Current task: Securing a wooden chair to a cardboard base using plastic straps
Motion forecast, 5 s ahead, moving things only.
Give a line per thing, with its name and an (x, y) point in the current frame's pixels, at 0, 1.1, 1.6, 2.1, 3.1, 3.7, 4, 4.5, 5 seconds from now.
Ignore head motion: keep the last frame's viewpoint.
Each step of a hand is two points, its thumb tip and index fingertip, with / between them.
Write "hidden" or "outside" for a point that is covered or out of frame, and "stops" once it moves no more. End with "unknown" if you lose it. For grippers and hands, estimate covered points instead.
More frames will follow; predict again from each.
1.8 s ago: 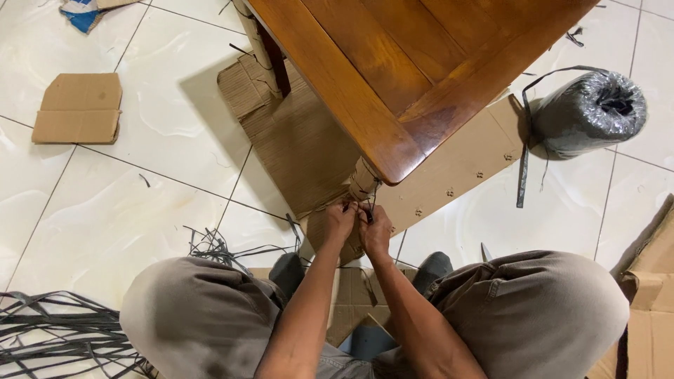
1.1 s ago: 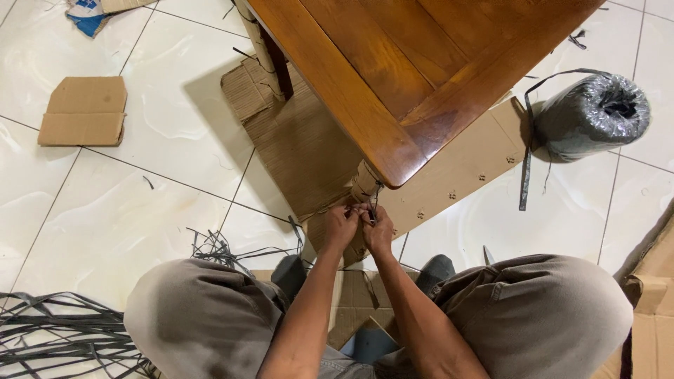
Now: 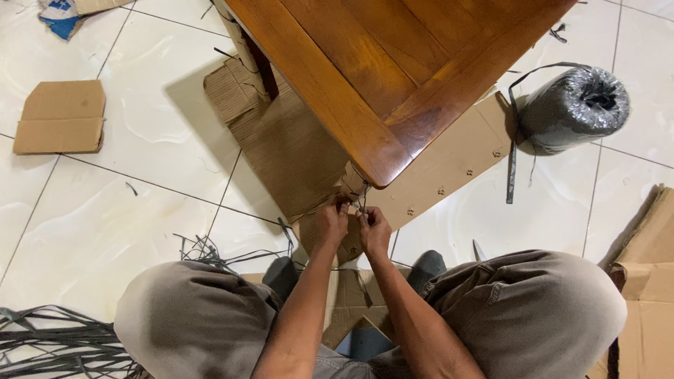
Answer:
wooden chair: (390, 59) (390, 59) (390, 59) (390, 59) (399, 3) outside outside outside (405, 9)
large flat cardboard base sheet: (350, 156) (350, 156) (350, 156) (350, 156) (350, 156) (363, 155) (365, 150) (364, 157) (360, 172)
short black plastic strap: (358, 206) (360, 216) (367, 213) (512, 257) stops
left hand: (341, 208)/(340, 216) (354, 206)/(352, 209) (351, 203)/(347, 205) (333, 178)/(327, 177) (292, 34)/(287, 13) (343, 78)/(359, 30) (311, 45)/outside (329, 64)/(357, 32) (321, 91)/(343, 67)
right hand: (358, 213)/(360, 213) (356, 219)/(359, 222) (360, 225)/(364, 228) (392, 201)/(391, 200) (413, 126)/(474, 97) (492, 100)/(553, 60) (491, 99)/(546, 69) (529, 113)/(569, 79) (527, 115)/(561, 82)

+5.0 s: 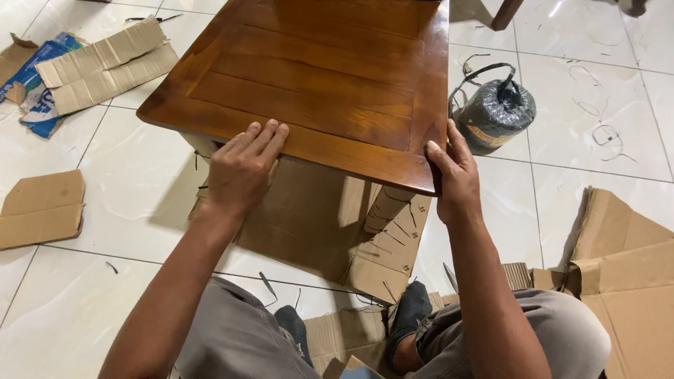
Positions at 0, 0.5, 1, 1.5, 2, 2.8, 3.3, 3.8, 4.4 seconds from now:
wooden chair: (316, 82) (318, 80) (322, 74) (325, 70) (313, 72) (280, 85) (274, 84) (306, 87) (306, 65)
large flat cardboard base sheet: (314, 211) (311, 211) (317, 193) (326, 184) (316, 192) (309, 220) (319, 210) (338, 215) (358, 180)
left hand: (269, 148)/(284, 127) (184, 104)/(148, 98) (198, 99)/(173, 100) (200, 104)/(186, 100) (219, 104)/(174, 111) (295, 154)/(239, 160) (259, 140)/(209, 139) (225, 129)/(203, 108) (311, 130)/(311, 109)
right hand: (433, 144)/(453, 117) (440, 156)/(453, 140) (459, 106)/(462, 88) (458, 88)/(458, 73) (446, 110)/(445, 97) (392, 84)/(393, 108) (373, 91)/(370, 111) (359, 135)/(355, 154) (398, 208)/(392, 215)

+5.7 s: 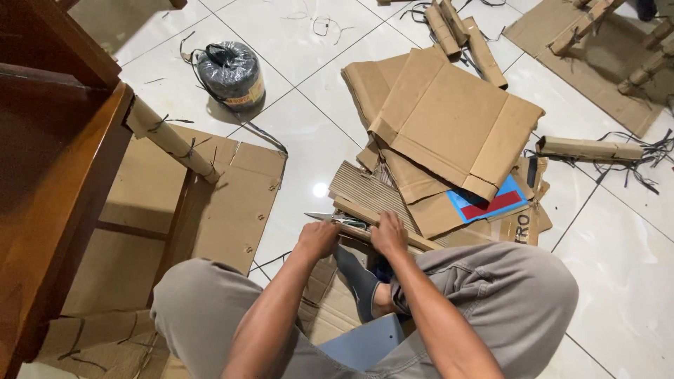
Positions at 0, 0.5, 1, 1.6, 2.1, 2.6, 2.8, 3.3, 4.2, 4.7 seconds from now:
wooden chair: (58, 168) (58, 168) (58, 168) (58, 168) (58, 168) (58, 168) (58, 168) (58, 168) (58, 168) (120, 203)
large flat cardboard base sheet: (168, 226) (168, 226) (168, 226) (168, 226) (168, 226) (168, 226) (168, 226) (168, 226) (168, 226) (162, 273)
long folded cardboard strip: (385, 224) (383, 224) (384, 228) (361, 194) (319, 205) (255, 227) (238, 235) (190, 238) (180, 243) hidden
left hand: (333, 241)/(333, 236) (339, 248)/(341, 246) (338, 251)/(343, 249) (339, 239)/(339, 238) (314, 233)/(314, 229) (254, 262)/(246, 258) (235, 271)/(226, 265) (185, 272)/(176, 265) (192, 270)/(182, 270) (181, 273)/(171, 272)
right hand: (372, 227)/(378, 216) (379, 235)/(385, 224) (380, 231)/(384, 226) (353, 204)/(366, 193) (314, 202)/(320, 194) (252, 229)/(262, 219) (237, 240)/(253, 227) (195, 238)/(215, 228) (167, 228)/(190, 221) (179, 218)/(197, 205)

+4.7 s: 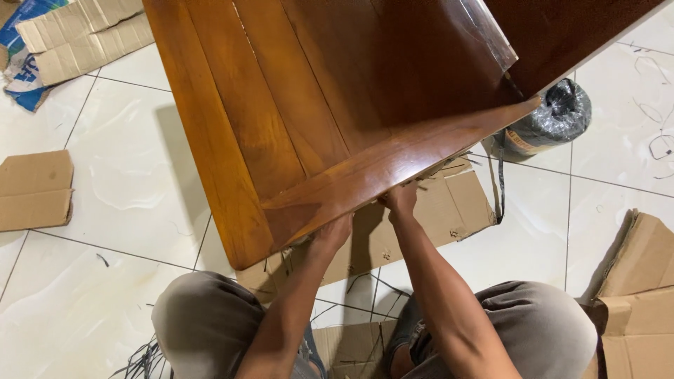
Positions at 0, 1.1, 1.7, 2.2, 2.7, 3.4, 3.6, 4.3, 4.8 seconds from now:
wooden chair: (348, 105) (368, 108) (366, 103) (348, 109) stops
large flat cardboard base sheet: (363, 226) (349, 242) (341, 244) (318, 246) stops
long folded cardboard strip: hidden (353, 209) (354, 207) (352, 205) (338, 218) (334, 233) stops
thin black plastic strap: hidden hidden hidden hidden hidden hidden hidden (200, 324) (218, 309)
left hand: (351, 218)/(345, 207) (340, 214)/(333, 208) (337, 223)/(336, 212) (334, 221)/(325, 199) (330, 224)/(322, 203) (291, 283)/(290, 277) (276, 298)/(273, 291) (217, 328)/(205, 333) (201, 303)/(197, 299)
right hand: (390, 177)/(406, 179) (375, 191)/(376, 198) (377, 193)/(383, 204) (375, 203)/(377, 213) (365, 249)/(367, 248) (312, 266)/(315, 261) (290, 277)/(295, 271) (281, 296)/(283, 287) (264, 291)/(271, 287)

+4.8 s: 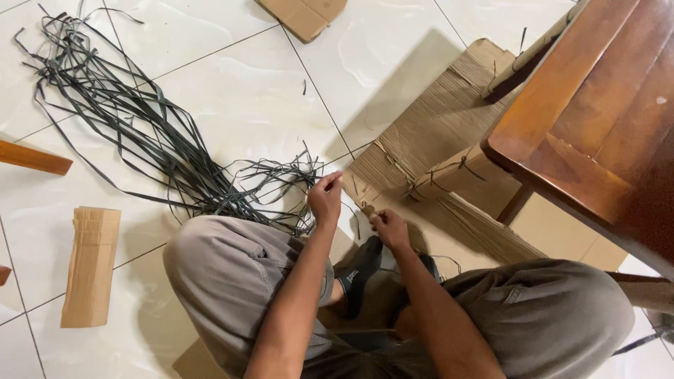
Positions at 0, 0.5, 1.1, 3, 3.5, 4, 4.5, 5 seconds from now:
long folded cardboard strip: (490, 228) (490, 228) (490, 228) hidden hidden (480, 245) hidden hidden
thin black plastic strap: (345, 195) (386, 203) (439, 236) (503, 268) (507, 270) (515, 269) (504, 270) (510, 268)
left hand: (342, 180)/(340, 176) (385, 192)/(379, 187) (436, 222)/(434, 226) (482, 244)/(483, 249) (503, 256)/(499, 257) (491, 255)/(496, 254) (481, 235)/(494, 251) (448, 237)/(471, 244)
right hand: (371, 216)/(373, 219) (398, 196)/(393, 203) (445, 244)/(444, 251) (529, 264)/(526, 274) (531, 262)/(523, 276) (533, 273)/(518, 280) (532, 267)/(527, 264) (552, 271)/(535, 270)

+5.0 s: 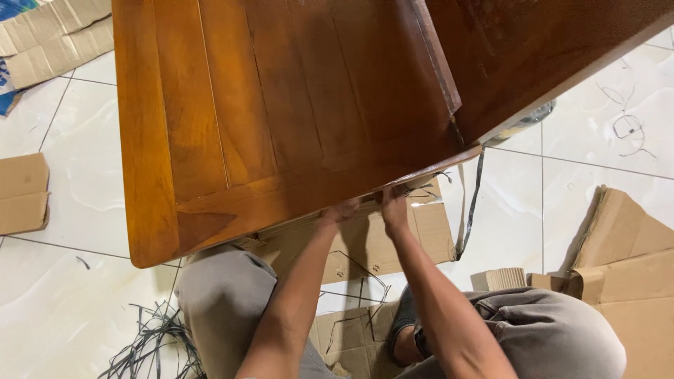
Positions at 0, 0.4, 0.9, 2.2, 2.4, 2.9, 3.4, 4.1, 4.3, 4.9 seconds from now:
thin black plastic strap: (374, 197) (366, 210) (364, 221) (369, 207) (373, 206) (376, 207) (375, 205) (378, 202) (379, 204) (374, 200)
left hand: (327, 215)/(347, 200) (348, 195)/(354, 192) (350, 199)/(351, 196) (351, 206)/(353, 206) (361, 192)/(361, 191) (380, 192)/(371, 195) (376, 206)/(372, 196) (367, 205)/(360, 205) (362, 209)/(365, 201) (367, 203)/(359, 209)
right hand: (380, 185)/(377, 190) (372, 210)/(374, 203) (364, 217)/(367, 208) (372, 213)/(371, 219) (375, 215)/(375, 216) (376, 214)/(382, 212) (375, 210)/(375, 209) (383, 207)/(385, 204) (384, 208)/(387, 207) (380, 206)/(382, 203)

